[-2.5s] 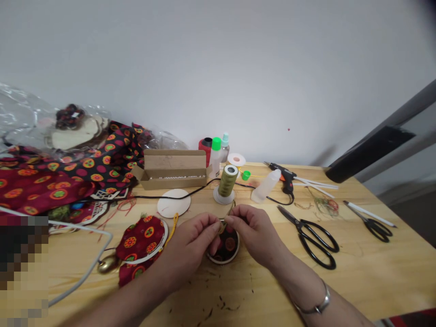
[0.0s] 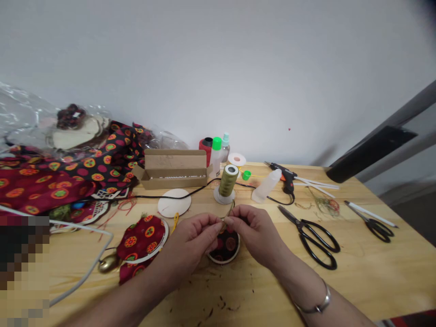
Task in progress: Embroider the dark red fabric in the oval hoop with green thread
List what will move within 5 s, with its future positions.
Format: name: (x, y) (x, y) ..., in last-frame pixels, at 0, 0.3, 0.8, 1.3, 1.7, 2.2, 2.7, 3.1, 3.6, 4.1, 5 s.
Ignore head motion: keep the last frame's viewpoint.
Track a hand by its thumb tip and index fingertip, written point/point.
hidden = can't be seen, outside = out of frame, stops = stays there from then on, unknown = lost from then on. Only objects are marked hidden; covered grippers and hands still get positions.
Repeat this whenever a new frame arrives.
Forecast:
left hand: (228, 224)/(229, 230) (228, 226)/(228, 232) (227, 223)/(228, 230) (225, 223)/(224, 232) (222, 222)/(223, 233) (222, 225)/(223, 234) (223, 222)/(216, 245) (229, 230)/(223, 250) (226, 243)/(227, 251) (221, 239)/(224, 244) (220, 221)/(227, 211)
right hand: (226, 219)/(230, 230) (226, 219)/(229, 228) (225, 220)/(228, 228) (225, 220)/(228, 228) (225, 215)/(228, 230) (223, 222)/(226, 227) (227, 219)/(231, 229) (227, 218)/(231, 228) (231, 209)/(233, 221) (231, 208)/(238, 221) (222, 219)/(227, 231)

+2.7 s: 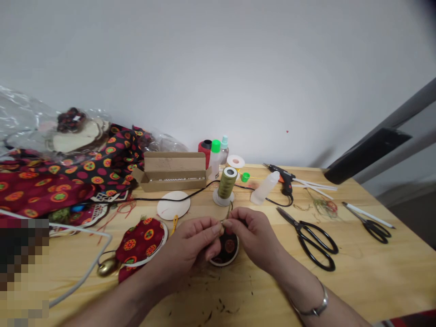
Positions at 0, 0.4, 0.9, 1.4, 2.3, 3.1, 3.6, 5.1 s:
olive green cord: (224, 220) (225, 221) (230, 219) (229, 218) (223, 220) (222, 222) (222, 222) (212, 218)
left hand: (222, 224)/(215, 248) (228, 233)/(222, 253) (224, 246)/(226, 254) (220, 242)/(223, 247) (218, 223)/(225, 213) (224, 228)/(225, 236) (223, 231)/(224, 240) (210, 212)/(212, 227)
right hand: (226, 222)/(229, 232) (226, 221)/(230, 231) (230, 212)/(232, 223) (229, 211)/(236, 224) (221, 222)/(226, 233) (221, 224)/(225, 228) (220, 226)/(227, 228) (213, 263)/(207, 265)

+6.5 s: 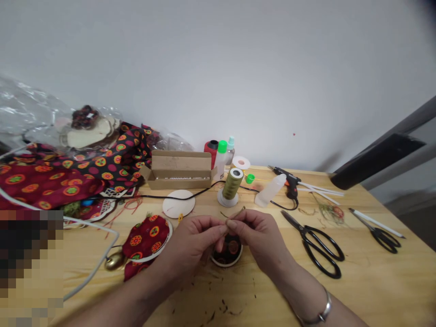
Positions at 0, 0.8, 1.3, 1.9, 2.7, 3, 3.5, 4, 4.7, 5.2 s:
left hand: (230, 227)/(224, 246) (229, 227)/(226, 237) (230, 229)/(233, 235) (228, 225)/(229, 230) (228, 228)/(232, 227) (224, 227)/(228, 223) (230, 236)/(236, 242) (232, 253)/(241, 251) (214, 218)/(222, 226) (232, 227)/(239, 230)
right hand: (227, 222)/(229, 229) (231, 220)/(235, 230) (230, 221)/(235, 232) (227, 222)/(228, 230) (232, 218)/(234, 230) (235, 218)/(236, 227) (236, 214)/(238, 225) (232, 216)/(235, 226) (232, 216)/(238, 226) (228, 222)/(233, 232)

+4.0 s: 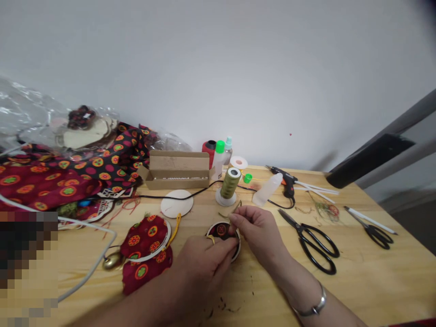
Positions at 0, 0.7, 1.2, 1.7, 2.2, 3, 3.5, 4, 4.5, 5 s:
olive green cord: (230, 218) (230, 218) (229, 218) (228, 219) (226, 220) (226, 221) (226, 221) (225, 217) (221, 219) (221, 215)
left hand: (230, 251)/(238, 249) (212, 217)/(220, 224) (230, 226)/(237, 228) (227, 229)/(232, 237) (229, 228)/(232, 230) (229, 229)/(232, 231) (228, 228)/(231, 237) (225, 224)/(224, 228) (220, 216)/(222, 221) (218, 214)/(215, 220)
right hand: (230, 215)/(233, 225) (230, 215)/(235, 225) (226, 220)/(230, 231) (225, 221)/(229, 232) (226, 221)/(230, 231) (224, 222)/(229, 230) (224, 221)/(229, 229) (229, 217)/(228, 233) (225, 234)/(221, 240) (219, 281)/(218, 273)

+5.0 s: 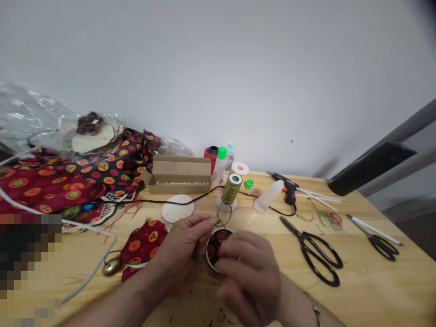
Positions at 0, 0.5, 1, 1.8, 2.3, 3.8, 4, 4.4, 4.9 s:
olive green cord: (222, 222) (227, 222) (226, 226) (224, 223) (223, 223) (231, 226) stops
left hand: (220, 220)/(216, 226) (227, 228)/(232, 240) (229, 232)/(227, 240) (225, 225)/(226, 228) (224, 225)/(226, 230) (229, 233)/(231, 236) (230, 230)/(229, 234) (230, 241)/(235, 244) (223, 249)/(231, 239)
right hand: (219, 290)/(219, 282) (227, 221)/(217, 230) (222, 233)/(223, 235) (225, 227)/(227, 230) (234, 216)/(226, 227) (234, 225)/(235, 235) stops

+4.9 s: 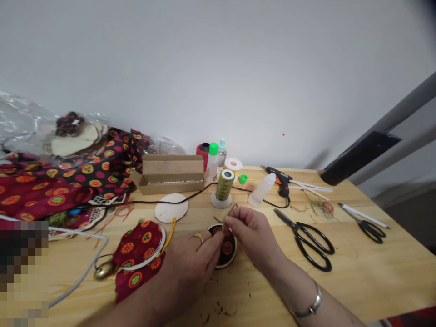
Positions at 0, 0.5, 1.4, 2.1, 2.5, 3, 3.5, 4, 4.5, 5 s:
olive green cord: (224, 221) (223, 220) (222, 221) (221, 223) (221, 224) (221, 223) (217, 221) (211, 218) (215, 218) (223, 223)
left hand: (217, 245)/(225, 234) (218, 245)/(226, 236) (214, 223)/(224, 212) (218, 231)/(224, 234) (221, 232)/(223, 236) (221, 232)/(222, 235) (218, 223)/(218, 226) (210, 215)/(210, 225) (214, 218)/(210, 224) (224, 233)/(223, 243)
right hand: (226, 219)/(228, 228) (223, 219)/(228, 228) (222, 225)/(226, 232) (222, 225)/(225, 232) (220, 225)/(225, 230) (219, 227)/(225, 231) (223, 221)/(219, 231) (211, 256)/(210, 264) (236, 224)/(227, 238) (221, 221)/(227, 230)

